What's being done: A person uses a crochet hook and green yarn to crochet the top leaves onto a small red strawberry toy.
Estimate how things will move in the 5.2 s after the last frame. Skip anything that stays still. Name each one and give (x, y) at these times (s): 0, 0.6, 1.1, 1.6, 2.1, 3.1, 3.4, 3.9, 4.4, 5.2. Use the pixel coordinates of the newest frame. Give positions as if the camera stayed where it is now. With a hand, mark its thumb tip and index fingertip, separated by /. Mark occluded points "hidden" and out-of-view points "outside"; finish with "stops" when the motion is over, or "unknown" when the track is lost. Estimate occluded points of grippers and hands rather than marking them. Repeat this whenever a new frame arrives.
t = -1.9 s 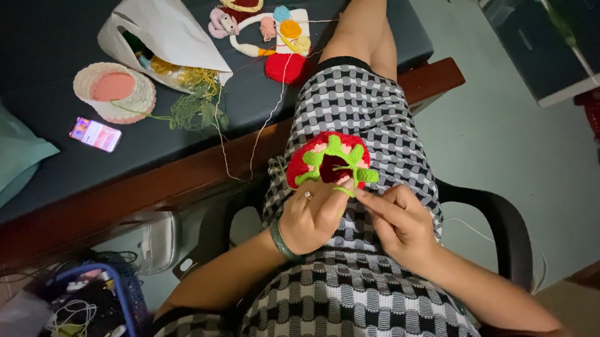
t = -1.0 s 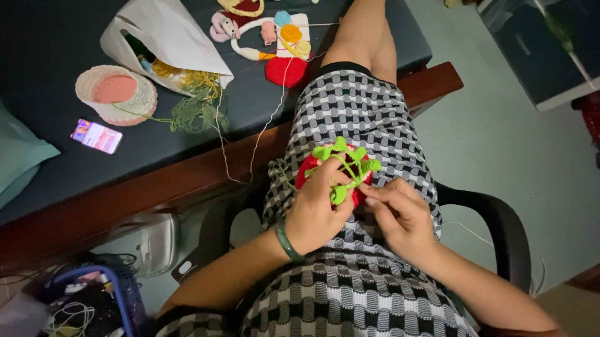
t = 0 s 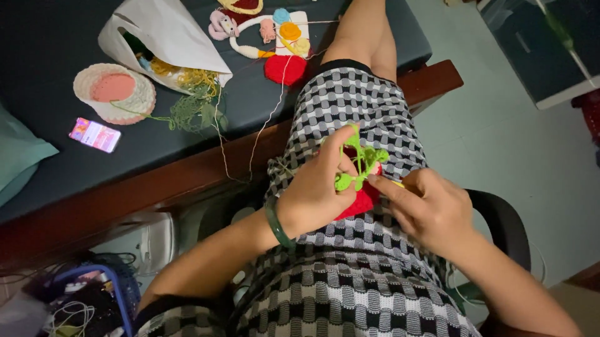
red crocheted strawberry with green leaves: (357, 183) (359, 188) (366, 176) (361, 195) (337, 220) (340, 223) (345, 196) (356, 186) (340, 198) (345, 181)
yellow-handled crochet hook: (396, 184) (386, 183) (381, 189) (388, 188) (387, 193) (392, 204) (384, 180) (380, 172) (368, 196) (377, 193)
left hand: (349, 185)/(351, 125) (358, 191)/(373, 138) (372, 200)/(360, 130) (364, 188)/(378, 124) (360, 208)/(393, 141) (356, 212)/(403, 154) (366, 185)/(390, 130) (360, 177)/(385, 127) (347, 193)/(376, 157) (348, 199)/(377, 150)
right hand: (397, 192)/(380, 180) (390, 198)/(376, 181) (384, 198)/(391, 182) (391, 195)/(406, 170) (393, 202)/(393, 189) (400, 210)/(399, 201) (391, 191)/(378, 170) (383, 181)/(370, 165) (385, 206)/(364, 194) (391, 201)/(373, 191)

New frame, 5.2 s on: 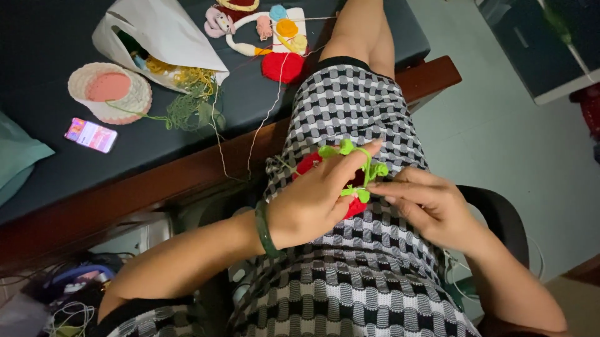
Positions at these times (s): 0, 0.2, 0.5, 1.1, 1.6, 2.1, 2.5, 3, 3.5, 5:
red crocheted strawberry with green leaves: (347, 178) (346, 179) (345, 177) (332, 167) (335, 167) (338, 168) (339, 169) (348, 178) (344, 185) (340, 180)
yellow-handled crochet hook: (379, 190) (382, 191) (396, 194) (393, 202) (393, 201) (399, 198) (389, 197) (383, 195) (373, 194) (369, 187)
left hand: (349, 196)/(379, 146) (341, 197)/(383, 147) (346, 199)/(375, 148) (347, 192)/(372, 176) (350, 194)/(374, 178) (349, 197)/(382, 181) (355, 202)/(374, 173) (340, 195)/(349, 149) (337, 185)/(333, 151) (330, 180)/(323, 148)
right hand: (393, 198)/(374, 188) (404, 201)/(373, 190) (401, 204)/(371, 191) (399, 211)/(371, 198) (395, 214)/(371, 198) (407, 215)/(379, 195) (400, 214)/(369, 198) (389, 210)/(364, 195) (374, 214)/(357, 190) (372, 196)/(347, 180)

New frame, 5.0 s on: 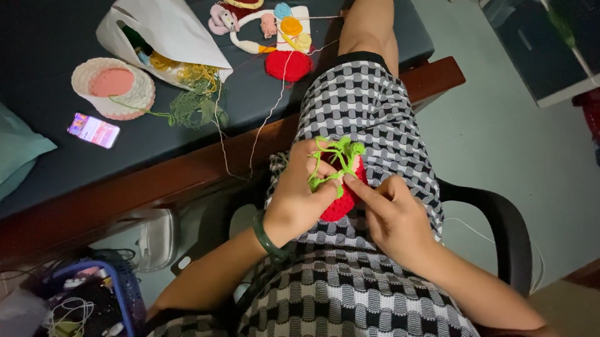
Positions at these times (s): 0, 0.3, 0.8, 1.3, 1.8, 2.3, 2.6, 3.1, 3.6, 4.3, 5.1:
left hand: (331, 181)/(325, 148) (330, 181)/(325, 148) (329, 182)/(331, 149) (332, 187)/(333, 152) (338, 187)/(332, 146) (338, 182)/(342, 152) (337, 184)/(343, 149) (338, 176)/(343, 143) (336, 171)/(337, 141) (334, 171)/(336, 142) (334, 171)/(334, 146)
right hand: (373, 198)/(348, 181) (371, 197)/(348, 181) (370, 199)/(348, 181) (371, 198)/(349, 181) (371, 193)/(354, 174) (367, 188)/(352, 168) (382, 193)/(355, 181) (382, 199)/(364, 188) (383, 196)/(362, 181) (381, 195)/(359, 179) (375, 190)/(355, 176)

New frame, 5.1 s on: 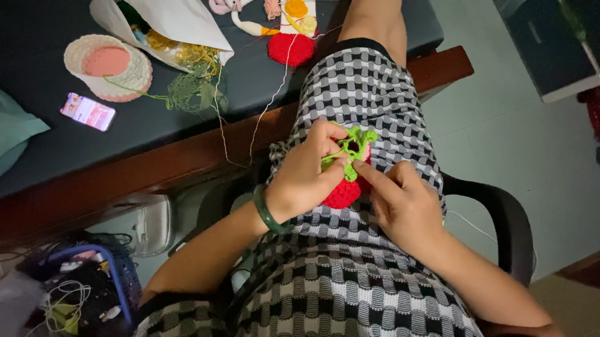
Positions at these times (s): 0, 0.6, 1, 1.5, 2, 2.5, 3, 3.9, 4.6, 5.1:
red crocheted strawberry with green leaves: (348, 169) (348, 169) (349, 171) (335, 173) (339, 184) (349, 175) (346, 160) (356, 170) (370, 175) (363, 167)
yellow-handled crochet hook: (375, 174) (374, 176) (374, 182) (371, 187) (371, 190) (371, 190) (366, 179) (378, 172) (389, 175) (379, 172)
left hand: (341, 162)/(342, 137) (342, 170)/(343, 144) (343, 177)/(340, 145) (288, 146)/(317, 131) (335, 165)/(361, 149) (342, 179)/(337, 171) (355, 177)/(362, 153) (348, 175)/(363, 150) (376, 183)/(380, 155) (377, 175)/(375, 129)
right hand: (382, 183)/(362, 168) (379, 185)/(363, 171) (369, 186)/(357, 158) (370, 193)/(356, 171) (371, 196)/(358, 174) (371, 196)/(356, 172) (368, 185)/(364, 164) (396, 178)/(390, 177) (397, 183)/(384, 166) (383, 179)/(379, 160)

